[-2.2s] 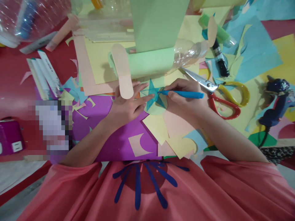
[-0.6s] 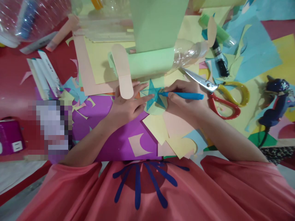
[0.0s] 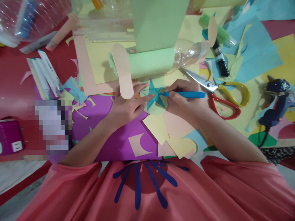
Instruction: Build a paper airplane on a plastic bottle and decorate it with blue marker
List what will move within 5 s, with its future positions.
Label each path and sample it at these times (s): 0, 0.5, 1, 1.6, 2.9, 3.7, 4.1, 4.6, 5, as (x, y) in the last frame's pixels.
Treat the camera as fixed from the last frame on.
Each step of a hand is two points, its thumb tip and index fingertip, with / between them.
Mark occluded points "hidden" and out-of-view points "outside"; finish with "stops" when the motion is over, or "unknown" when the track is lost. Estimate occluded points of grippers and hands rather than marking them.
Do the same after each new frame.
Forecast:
blue marker: (183, 95) (184, 94) (185, 93) (186, 92) (185, 93) (186, 91) (187, 91) (187, 91) (189, 90)
right hand: (167, 93)/(170, 97) (167, 93)/(170, 96) (170, 92)/(171, 97) (171, 91)/(173, 95) (172, 91)/(172, 94) (174, 91)/(173, 94) (174, 91)/(173, 94) (175, 91)/(174, 94) (176, 88)/(177, 92)

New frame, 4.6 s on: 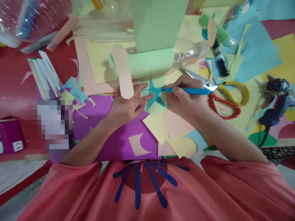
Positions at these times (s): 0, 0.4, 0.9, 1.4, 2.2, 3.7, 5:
blue marker: (187, 91) (189, 90) (184, 94) (188, 89) (165, 97) stops
left hand: (144, 103)/(153, 98) (144, 103)/(153, 97) (145, 103)/(152, 97) (145, 104)/(150, 85) (148, 106)/(146, 82) stops
right hand: (175, 90)/(174, 94) (176, 88)/(177, 92) (172, 92)/(171, 96) (174, 88)/(173, 90) (159, 101)/(154, 97) (160, 99)/(155, 97) (161, 99)/(156, 98)

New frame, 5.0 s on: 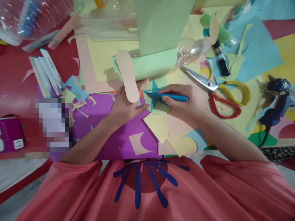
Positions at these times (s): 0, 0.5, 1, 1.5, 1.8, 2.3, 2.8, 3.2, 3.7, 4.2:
right hand: (162, 98)/(157, 97) (162, 97)/(158, 96) (163, 96)/(159, 95) (163, 96)/(160, 96) (163, 95)/(161, 95) (164, 97)/(160, 97) (163, 98)/(161, 98) (164, 94)/(163, 94) (164, 97)/(163, 97) (165, 98)/(164, 99)

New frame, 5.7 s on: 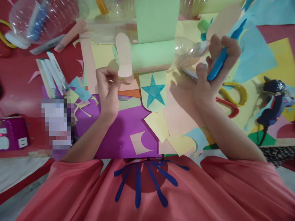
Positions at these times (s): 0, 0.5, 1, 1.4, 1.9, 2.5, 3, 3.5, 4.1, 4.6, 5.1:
blue marker: (224, 53) (227, 54) (250, 54) (239, 55) (238, 52) (183, 76) (183, 81) (179, 84) (181, 85) (185, 81) (182, 82)
plastic bottle airplane with green paper wings: (158, 56) (159, 58) (158, 59) (162, 69) (163, 71) (166, 74) stops
left hand: (117, 78)/(116, 74) (124, 82)/(115, 56) (123, 80)/(112, 58) (131, 84)/(116, 55) (135, 89)/(125, 67) (140, 94)/(130, 73) (140, 91)/(131, 70) stops
right hand: (200, 67)/(218, 44) (207, 62)/(224, 43) (219, 67)/(254, 41) (215, 63)/(242, 40) (179, 77)/(174, 67) (158, 77)/(156, 77) (159, 79)/(161, 84) (156, 81)/(158, 86) (156, 82)/(162, 90) (158, 77)/(165, 85) (157, 78)/(160, 85)

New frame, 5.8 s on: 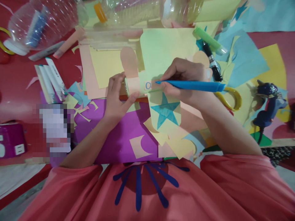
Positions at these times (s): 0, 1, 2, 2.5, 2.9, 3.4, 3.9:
blue marker: (190, 85) (185, 88) (189, 84) (199, 82) (194, 84) (193, 85) (196, 84)
right hand: (159, 87)/(166, 88) (157, 91)/(159, 92) (158, 84)/(165, 86) (162, 86)/(170, 87) (159, 86)/(167, 87) (159, 88)/(164, 90) (159, 92)/(169, 92)

